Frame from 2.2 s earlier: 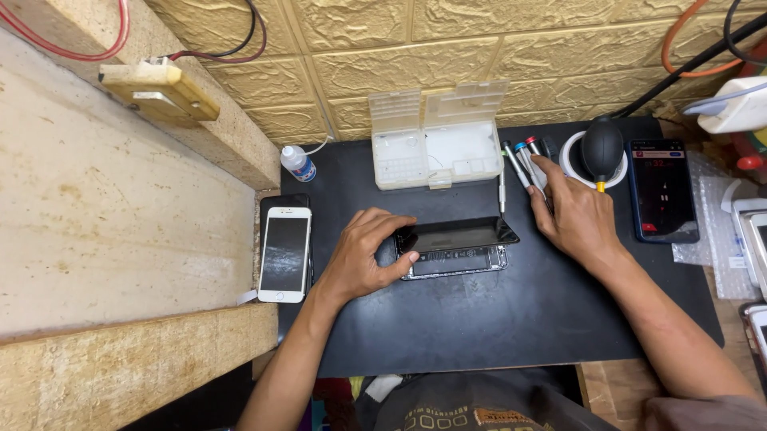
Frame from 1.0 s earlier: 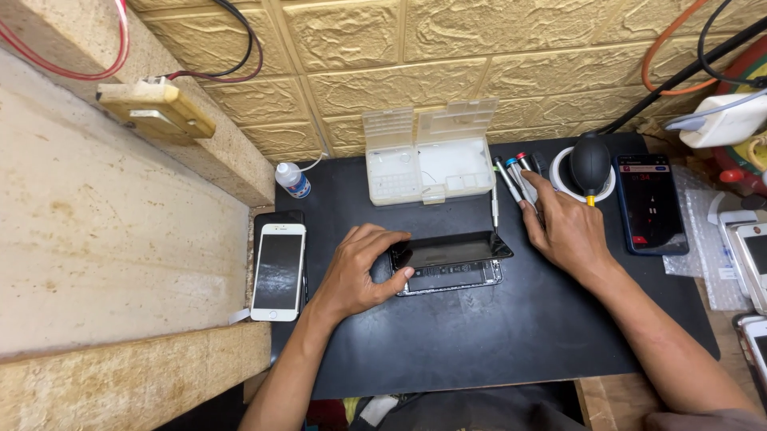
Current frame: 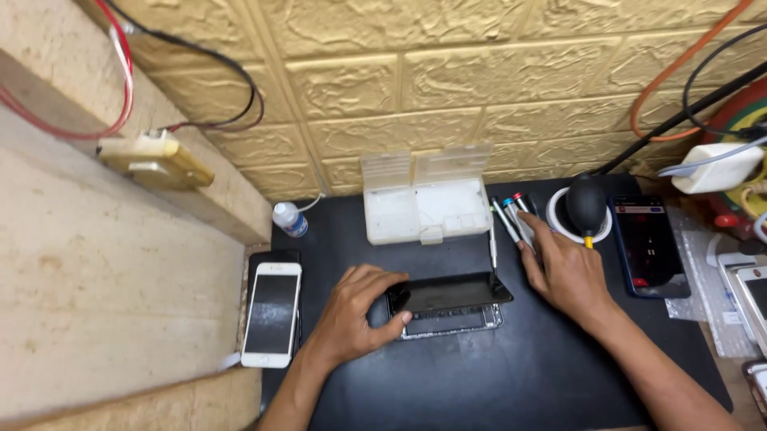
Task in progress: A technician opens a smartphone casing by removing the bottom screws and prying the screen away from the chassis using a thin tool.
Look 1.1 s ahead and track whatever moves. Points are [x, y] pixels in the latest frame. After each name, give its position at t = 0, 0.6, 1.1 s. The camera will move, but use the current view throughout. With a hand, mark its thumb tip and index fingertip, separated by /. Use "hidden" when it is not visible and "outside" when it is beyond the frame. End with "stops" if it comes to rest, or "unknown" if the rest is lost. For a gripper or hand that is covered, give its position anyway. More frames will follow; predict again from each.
blue-capped screwdriver: [516, 220] [529, 212] [532, 213]
left hand: [409, 313]/[406, 279] [403, 294]/[407, 274] [402, 292]/[405, 275]
right hand: [524, 245]/[524, 212] [545, 226]/[540, 198] [543, 228]/[530, 221]

